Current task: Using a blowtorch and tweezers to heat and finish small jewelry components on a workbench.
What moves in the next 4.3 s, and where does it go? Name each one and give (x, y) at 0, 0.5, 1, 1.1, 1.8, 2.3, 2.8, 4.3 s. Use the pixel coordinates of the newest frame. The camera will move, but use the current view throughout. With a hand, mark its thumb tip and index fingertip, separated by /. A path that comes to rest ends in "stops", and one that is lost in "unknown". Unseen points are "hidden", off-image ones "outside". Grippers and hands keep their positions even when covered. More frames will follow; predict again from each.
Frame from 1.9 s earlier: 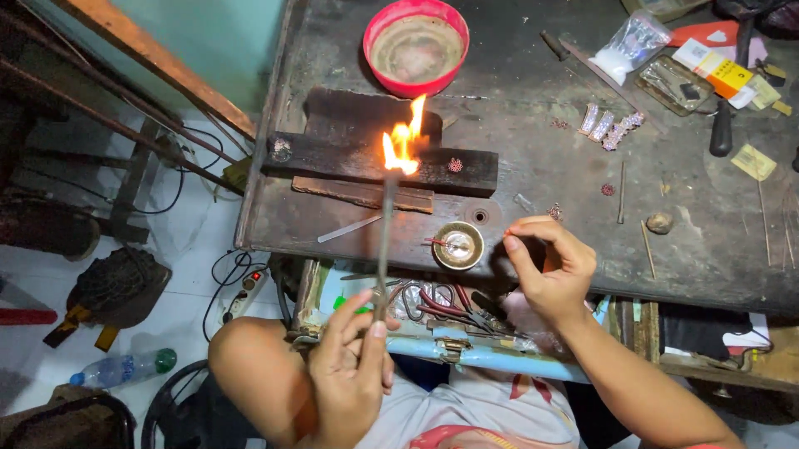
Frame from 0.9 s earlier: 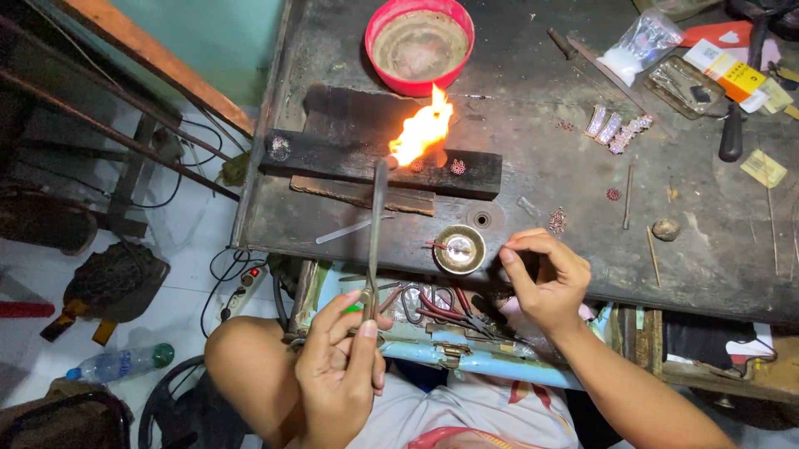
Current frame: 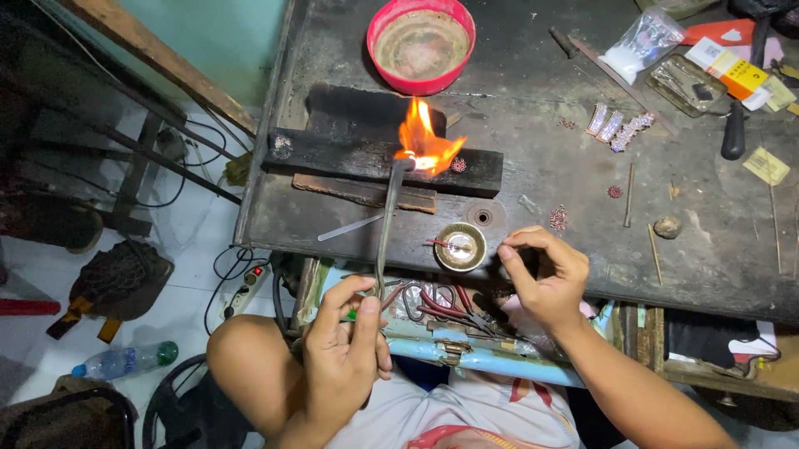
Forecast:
left hand: (370, 305)/(372, 284) (367, 310)/(372, 291) (359, 312)/(361, 292) (359, 312)/(360, 291) (366, 309)/(366, 292) (366, 304)/(367, 289) (357, 301)/(357, 285) (353, 306)/(357, 290)

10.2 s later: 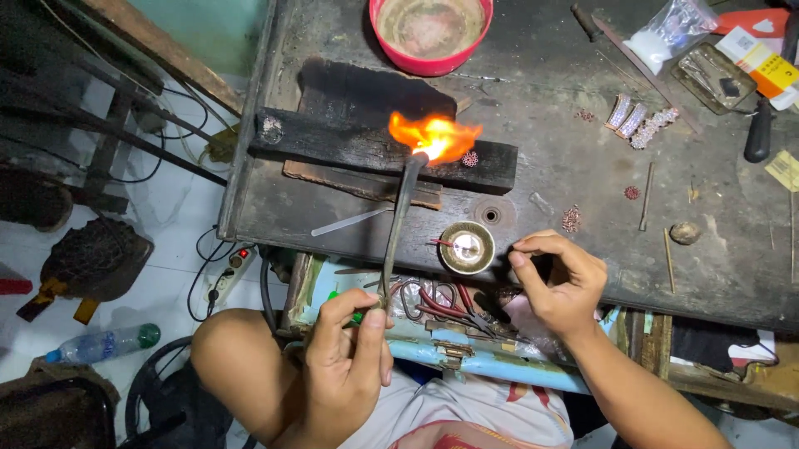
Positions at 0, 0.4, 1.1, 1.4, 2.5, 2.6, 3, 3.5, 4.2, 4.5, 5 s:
metal blowtorch: (387, 272) (379, 270) (375, 268) (361, 268) (373, 268) (374, 267) (377, 268) (374, 263) (368, 249) (372, 253) (373, 258)
left hand: (376, 320)/(376, 302) (368, 320)/(368, 303) (365, 317)/(365, 298) (350, 315)/(347, 301) (362, 317)/(361, 303) (364, 315)/(363, 301) (367, 314)/(365, 299) (361, 305)/(361, 289) (355, 287)/(356, 270) (361, 292)/(364, 276) (362, 298)/(363, 283)

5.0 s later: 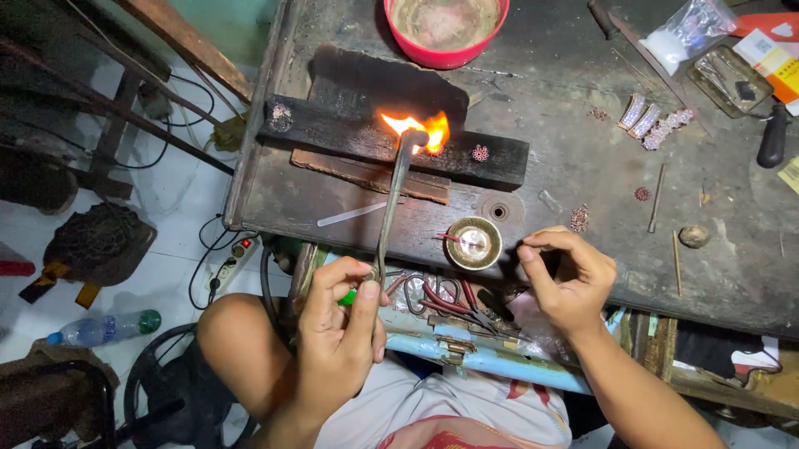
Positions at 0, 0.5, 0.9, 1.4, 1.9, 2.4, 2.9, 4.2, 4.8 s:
metal blowtorch: (381, 249) (390, 255) (422, 265) (426, 279) (428, 279) (431, 268) stops
left hand: (369, 289)/(369, 274) (379, 294)/(377, 279) (406, 307)/(406, 290) (417, 324)/(412, 310) (417, 324)/(413, 309) (420, 312)/(418, 294) stops
right hand: (525, 246)/(529, 247) (530, 246)/(533, 248) (544, 241)/(549, 241) (555, 241)/(552, 242) (559, 243)/(556, 243) stops

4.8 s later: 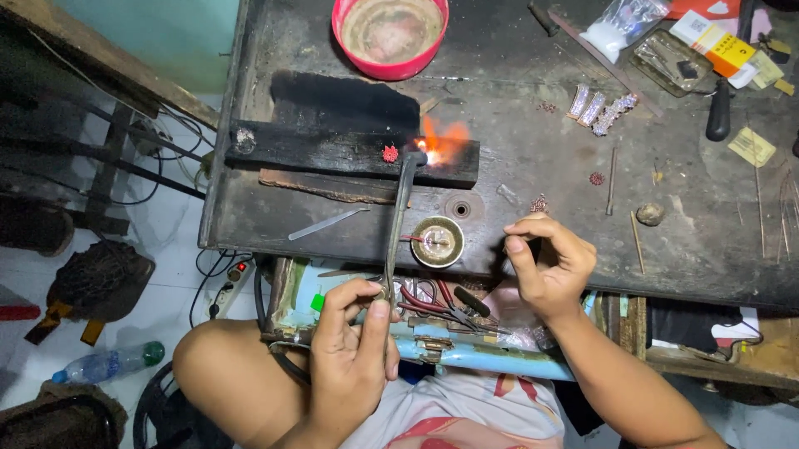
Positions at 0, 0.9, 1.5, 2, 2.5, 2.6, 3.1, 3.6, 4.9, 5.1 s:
left hand: (380, 308)/(381, 290) (372, 313)/(372, 295) (377, 310)/(375, 294) (375, 323)/(372, 308) (373, 320)/(372, 303) (373, 318)/(371, 300) (377, 320)/(378, 301) (382, 318)/(384, 300) (378, 313)/(377, 295) (379, 313)/(376, 297)

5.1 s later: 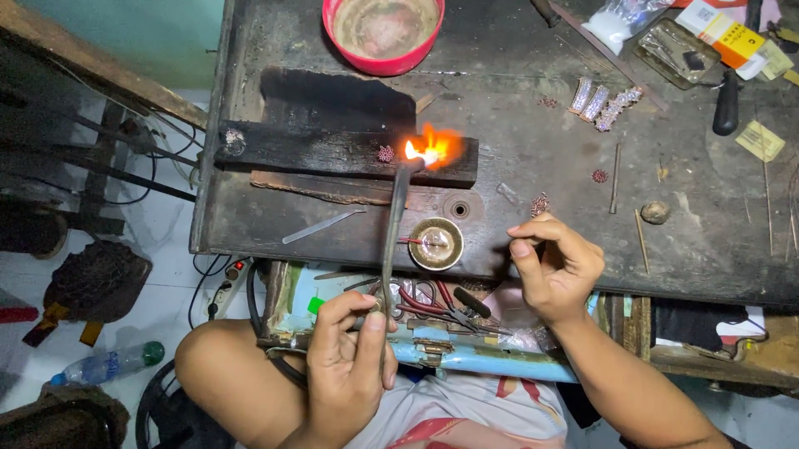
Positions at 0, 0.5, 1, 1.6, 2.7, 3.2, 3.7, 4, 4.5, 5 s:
left hand: (374, 322)/(371, 305) (370, 317)/(369, 301) (364, 329)/(358, 314) (364, 319)/(363, 305) (366, 313)/(365, 298) (371, 311)/(368, 297) stops

